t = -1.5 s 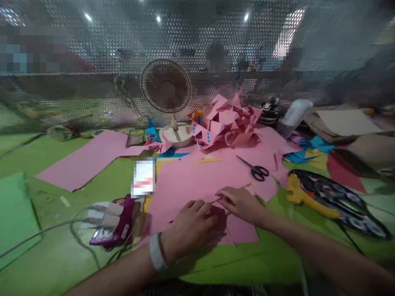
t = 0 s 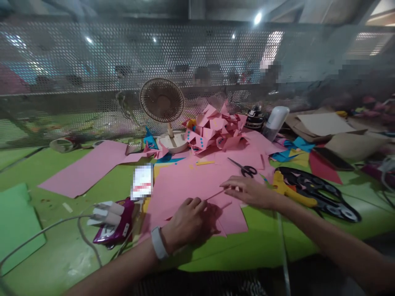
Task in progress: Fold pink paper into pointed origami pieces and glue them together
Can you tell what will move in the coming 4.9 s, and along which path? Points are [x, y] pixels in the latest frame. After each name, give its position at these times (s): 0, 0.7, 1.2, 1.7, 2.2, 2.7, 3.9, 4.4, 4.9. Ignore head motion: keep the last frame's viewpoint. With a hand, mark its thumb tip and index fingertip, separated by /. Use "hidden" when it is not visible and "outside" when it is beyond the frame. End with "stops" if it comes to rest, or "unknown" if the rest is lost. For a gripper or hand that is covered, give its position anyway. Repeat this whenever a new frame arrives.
folded pink paper piece: [210, 201] [211, 203] [213, 201] [215, 202] [218, 201] [216, 203] [207, 209] [205, 207] [203, 207]
left hand: [220, 234]/[211, 212] [220, 234]/[214, 212] [220, 233]/[217, 211] [221, 230]/[218, 211] [225, 210]/[213, 221] [216, 208]/[208, 223] [206, 236]/[208, 202] [192, 210]/[202, 196] [190, 209]/[202, 197]
right hand: [227, 195]/[220, 189] [232, 236]/[216, 208] [241, 228]/[228, 203] [223, 208]/[234, 210] [222, 208]/[234, 209] [222, 209]/[234, 209] [214, 216]/[213, 217] [206, 207]/[214, 211] [208, 207]/[215, 212]

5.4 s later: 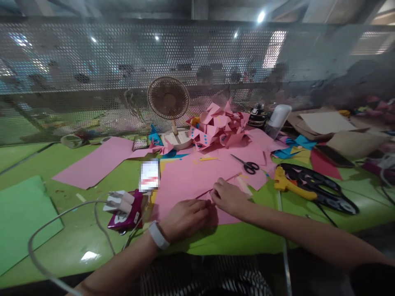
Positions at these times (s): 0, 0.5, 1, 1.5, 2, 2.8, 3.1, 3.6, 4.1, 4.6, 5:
folded pink paper piece: [209, 198] [214, 195] [216, 193] [217, 193] [217, 192] [217, 192] [216, 192] [213, 194] stops
left hand: [206, 219]/[214, 211] [207, 217]/[218, 203] [204, 212]/[218, 201] [205, 217]/[219, 203] [208, 217]/[219, 204] [214, 218]/[218, 204] [215, 220]/[217, 207] [214, 220]/[216, 205] [204, 226]/[208, 217] [215, 207]/[211, 218] [210, 209]/[202, 220]
right hand: [212, 192]/[216, 196] [225, 194]/[223, 192] [225, 199]/[222, 192] [226, 198]/[222, 192] [226, 196]/[222, 192] [225, 196]/[222, 193] [221, 199]/[222, 193] [218, 201]/[221, 192] [221, 202]/[221, 193] stops

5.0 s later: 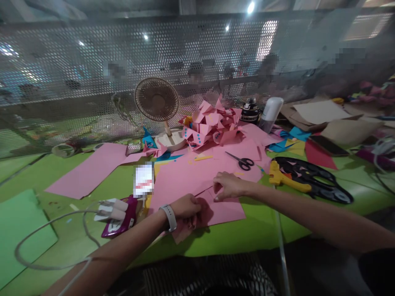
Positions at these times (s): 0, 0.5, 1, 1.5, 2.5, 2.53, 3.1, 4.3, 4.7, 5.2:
folded pink paper piece: [207, 195] [204, 197] [208, 192] [208, 194] [211, 194] [211, 194] [212, 195] [208, 188] stops
left hand: [205, 210]/[197, 223] [196, 197]/[187, 216] [205, 182]/[202, 184] [202, 177]/[205, 187] [203, 190]/[208, 181] [203, 190]/[208, 181] [211, 190]/[210, 182] [206, 180]/[203, 186] [206, 181]/[202, 184] [206, 182]/[203, 189]
right hand: [217, 202]/[217, 193] [217, 195]/[217, 188] [218, 189]/[221, 188] [217, 186]/[220, 186] [221, 186]/[223, 186] [221, 186]/[223, 186] [220, 188]/[221, 186] [220, 171]/[214, 159] [217, 184]/[207, 181] [216, 184]/[209, 181]

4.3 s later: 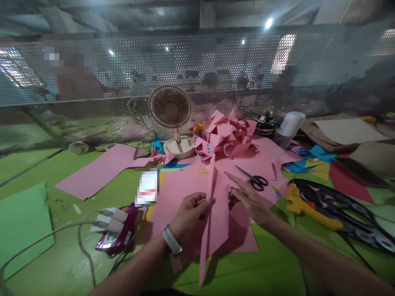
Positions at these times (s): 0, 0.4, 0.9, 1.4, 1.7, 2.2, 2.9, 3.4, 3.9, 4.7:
folded pink paper piece: [217, 209] [216, 208] [217, 208] [221, 208] [223, 210] [223, 214] [224, 213] [223, 214] [222, 217] [218, 219]
left hand: [215, 199]/[211, 205] [214, 201]/[210, 203] [215, 202]/[210, 210] [218, 206]/[216, 208] [221, 212]/[219, 214] [223, 209]/[221, 216] [222, 208]/[223, 212] [222, 209]/[221, 215] [222, 210]/[223, 220] [223, 212]/[229, 211]
right hand: [231, 191]/[225, 175] [227, 205]/[216, 201] [226, 206]/[218, 201] [224, 199]/[223, 201] [224, 199]/[224, 200] [221, 203]/[221, 183] [222, 199]/[220, 184] [223, 199]/[220, 185] [223, 198]/[219, 189] [220, 206]/[216, 187]

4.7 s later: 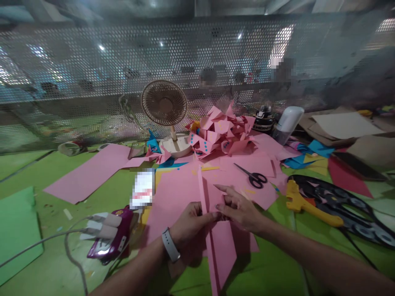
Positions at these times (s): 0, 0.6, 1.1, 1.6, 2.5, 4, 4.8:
folded pink paper piece: [217, 221] [216, 222] [217, 218] [217, 217] [219, 213] [214, 208] [213, 210]
left hand: [222, 214]/[228, 213] [221, 217]/[226, 215] [215, 213]/[212, 221] [215, 216]/[211, 223] [216, 212]/[208, 223] [210, 202]/[208, 212] [212, 202]/[204, 214]
right hand: [219, 207]/[214, 186] [218, 210]/[215, 184] [220, 203]/[218, 179] [221, 203]/[220, 177] [226, 194]/[222, 177] [226, 217]/[214, 212] [221, 206]/[229, 218]

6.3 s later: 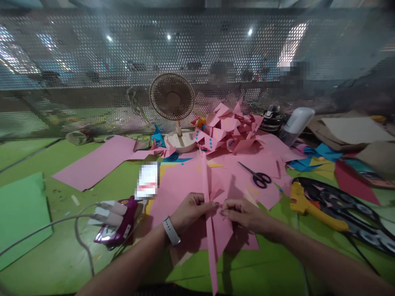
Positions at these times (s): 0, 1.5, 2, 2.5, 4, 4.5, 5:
folded pink paper piece: [215, 210] [221, 185] [204, 190] [212, 203] [201, 184] [204, 184] [205, 187]
left hand: [219, 205]/[208, 215] [207, 195]/[215, 195] [205, 186]/[204, 189] [206, 191]/[210, 194] [213, 196]/[216, 193] [217, 200]/[221, 199] [212, 196]/[217, 204]
right hand: [221, 212]/[228, 220] [242, 180]/[241, 180] [242, 190]/[225, 193] [230, 215]/[219, 213] [223, 209]/[225, 212] [223, 205]/[226, 210] [222, 205]/[227, 210]

